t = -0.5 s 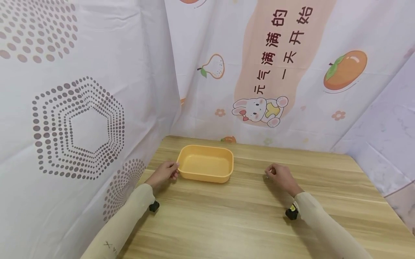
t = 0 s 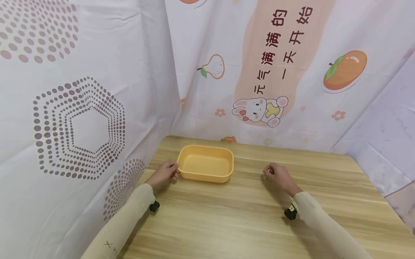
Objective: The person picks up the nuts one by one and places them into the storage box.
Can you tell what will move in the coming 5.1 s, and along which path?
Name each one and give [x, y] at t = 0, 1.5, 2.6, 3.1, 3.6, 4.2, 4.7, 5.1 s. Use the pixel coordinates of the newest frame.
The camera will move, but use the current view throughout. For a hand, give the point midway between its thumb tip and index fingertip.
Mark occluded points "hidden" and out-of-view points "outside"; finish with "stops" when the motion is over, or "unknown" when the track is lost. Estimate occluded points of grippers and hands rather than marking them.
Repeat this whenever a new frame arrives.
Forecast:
small metal nut: [264, 171] [255, 170] [249, 170] [246, 171] [243, 170] [239, 170] [236, 170] [233, 170]
right hand: [264, 173] [255, 173] [249, 173] [245, 172] [242, 172] [238, 172] [235, 171] [232, 171]

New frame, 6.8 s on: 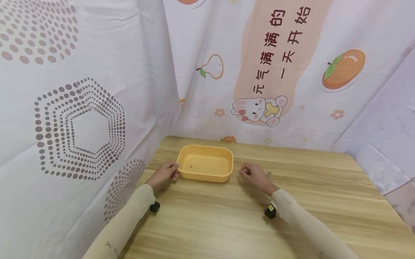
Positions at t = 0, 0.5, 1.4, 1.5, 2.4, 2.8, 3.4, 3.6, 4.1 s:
right hand: [239, 174] [253, 176] [269, 176] stops

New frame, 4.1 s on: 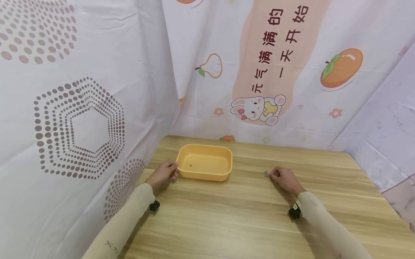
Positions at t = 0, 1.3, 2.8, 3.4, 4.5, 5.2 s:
small metal nut: [269, 174] [269, 171] [261, 170] [256, 170] [249, 170] [245, 170]
right hand: [270, 177] [268, 174] [261, 173] [256, 173] [248, 173] [245, 173]

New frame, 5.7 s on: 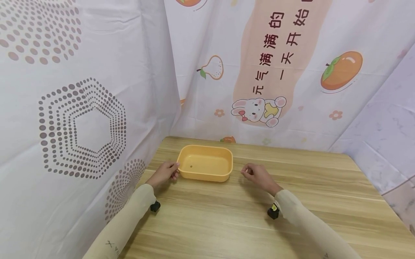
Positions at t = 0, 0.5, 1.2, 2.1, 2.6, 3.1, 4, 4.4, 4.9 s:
small metal nut: [243, 171] [239, 170] [235, 170] [231, 168] [216, 173] hidden hidden hidden hidden
right hand: [241, 175] [238, 173] [233, 173] [230, 172] [230, 172] [237, 173] [256, 177] [262, 178] [264, 180]

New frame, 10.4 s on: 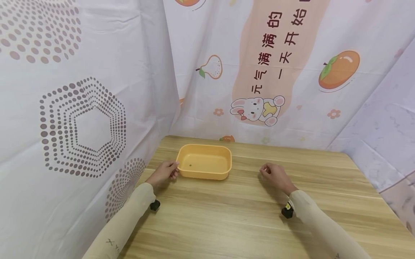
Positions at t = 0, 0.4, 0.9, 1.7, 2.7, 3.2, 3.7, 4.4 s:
small metal nut: [261, 170] [259, 169] [255, 169] [250, 168] [245, 168] [240, 167] [237, 167] [233, 166]
right hand: [261, 172] [259, 172] [255, 171] [250, 170] [243, 169] [239, 169] [236, 169] [232, 167]

